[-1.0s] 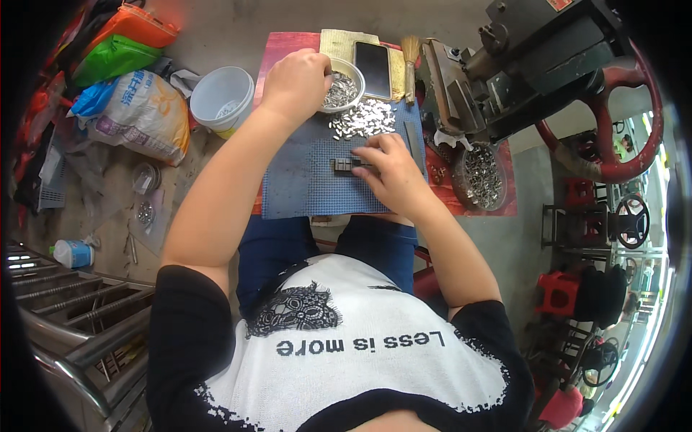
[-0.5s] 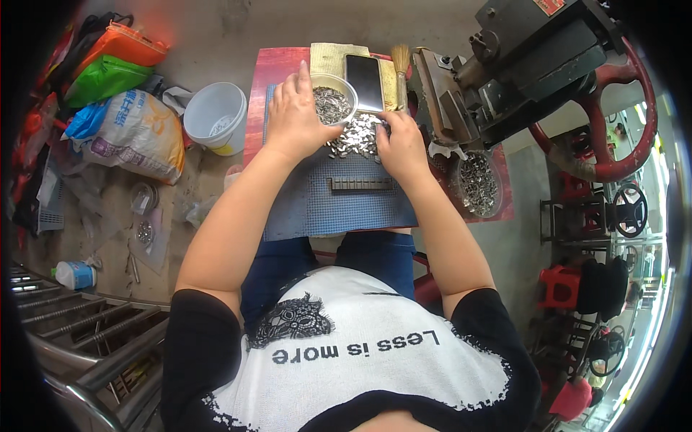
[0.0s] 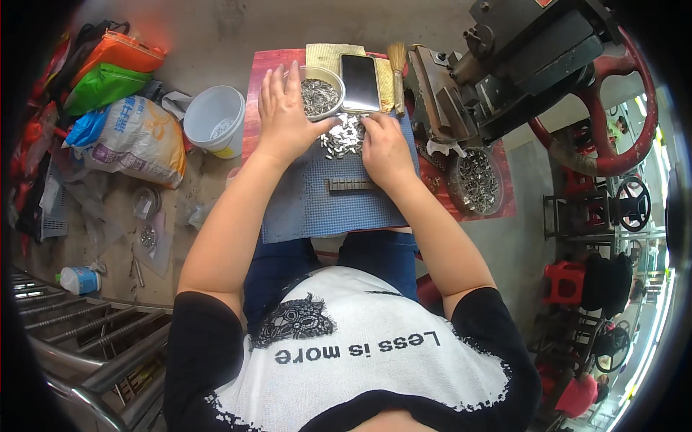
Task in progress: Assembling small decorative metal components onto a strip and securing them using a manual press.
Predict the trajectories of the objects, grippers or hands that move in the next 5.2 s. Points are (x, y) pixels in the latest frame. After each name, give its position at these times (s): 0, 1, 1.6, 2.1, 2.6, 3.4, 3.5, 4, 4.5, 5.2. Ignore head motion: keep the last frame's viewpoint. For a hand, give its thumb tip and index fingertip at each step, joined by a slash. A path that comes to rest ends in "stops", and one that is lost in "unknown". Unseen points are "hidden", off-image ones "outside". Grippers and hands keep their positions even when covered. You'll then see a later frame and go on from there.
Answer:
pile of small shiny metal pieces: (344, 135) (361, 137) (354, 134) (354, 143) (349, 146) (340, 150) (344, 145) (346, 144) (350, 134) (350, 140)
left hand: (327, 116)/(291, 63) (349, 163)/(344, 121) (355, 169)/(355, 135) (331, 118)/(271, 70) (330, 112)/(263, 70) (330, 114)/(263, 71) (335, 118)/(269, 70) (339, 120)/(275, 71) (336, 121)/(277, 68) (325, 122)/(278, 74)
right hand: (367, 134)/(364, 121) (388, 147)/(383, 129) (371, 147)/(365, 128) (343, 108)/(368, 72) (336, 120)/(336, 111) (337, 145)/(338, 134) (348, 139)/(348, 127) (346, 121)/(348, 115) (343, 165)/(339, 153) (356, 152)/(354, 145)

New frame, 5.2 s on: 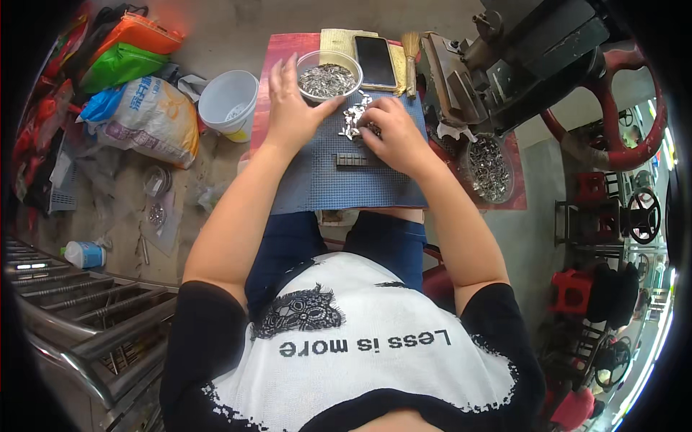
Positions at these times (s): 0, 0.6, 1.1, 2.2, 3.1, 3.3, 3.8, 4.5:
left hand: (336, 101)/(290, 53) (349, 142)/(349, 135) (351, 138)/(350, 132) (339, 167)/(339, 158) (358, 143)/(356, 136) (339, 147)/(338, 143) (342, 164)/(340, 157) (348, 137)/(355, 134)
right hand: (365, 131)/(363, 124) (385, 127)/(386, 120) (398, 163)/(397, 154) (391, 156)/(395, 148) (383, 148)/(379, 140) (387, 148)/(385, 139) (379, 164)/(379, 160) (385, 146)/(389, 137)

